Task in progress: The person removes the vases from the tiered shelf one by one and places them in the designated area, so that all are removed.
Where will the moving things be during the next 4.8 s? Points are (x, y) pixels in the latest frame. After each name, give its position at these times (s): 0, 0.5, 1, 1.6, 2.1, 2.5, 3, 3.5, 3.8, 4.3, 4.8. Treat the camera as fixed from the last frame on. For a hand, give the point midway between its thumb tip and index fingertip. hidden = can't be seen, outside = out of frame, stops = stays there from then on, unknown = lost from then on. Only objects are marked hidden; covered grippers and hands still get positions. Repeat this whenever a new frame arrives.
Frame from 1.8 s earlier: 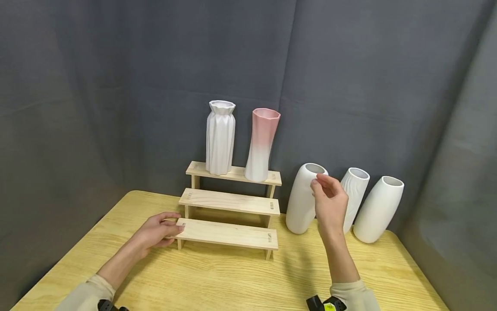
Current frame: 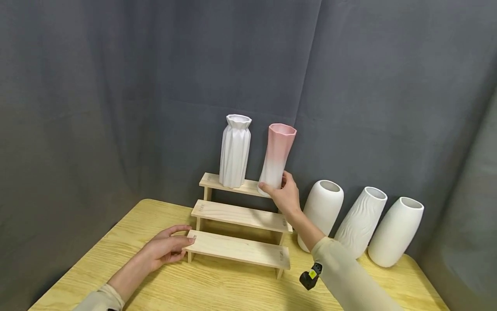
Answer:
pink and white gradient vase: (276, 161) (275, 159) (276, 160) (276, 160) (276, 162) (279, 165) (287, 175) (302, 195) (310, 210) (333, 220) (353, 236)
right hand: (269, 176) (270, 176) (268, 177) (267, 178) (268, 180) (271, 185) (278, 196) (291, 215) (298, 230) (316, 235) (335, 248)

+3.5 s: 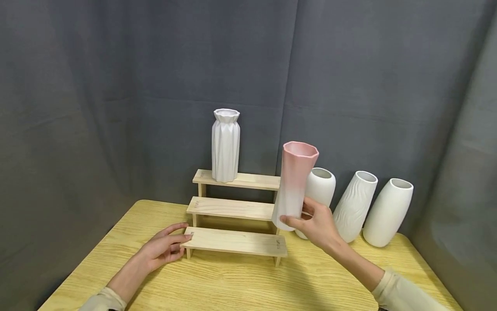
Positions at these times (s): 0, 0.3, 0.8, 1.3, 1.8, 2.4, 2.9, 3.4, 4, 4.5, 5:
pink and white gradient vase: (293, 187) (302, 201) (324, 208) (345, 222) (352, 231) (360, 233) stops
right hand: (284, 206) (292, 220) (310, 223) (330, 234) (341, 242) (345, 244) (347, 247) (358, 253) (341, 251) (321, 238) (297, 224)

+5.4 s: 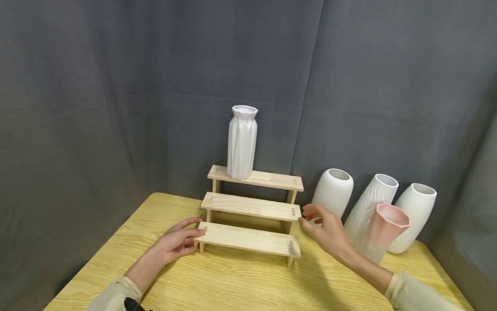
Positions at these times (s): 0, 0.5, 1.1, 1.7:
right hand: (299, 212) (281, 194) (253, 168) (244, 156)

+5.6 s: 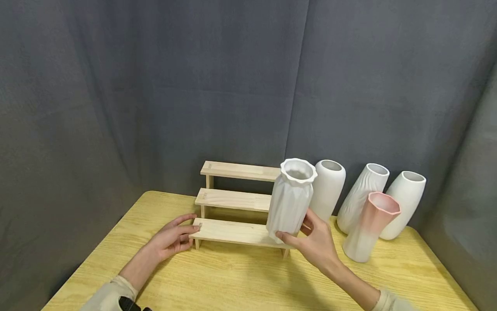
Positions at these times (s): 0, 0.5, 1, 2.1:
white ribbed vase with flared neck: (290, 202) (321, 211) (334, 219) (332, 225)
right hand: (283, 217) (309, 224) (321, 226) (321, 229)

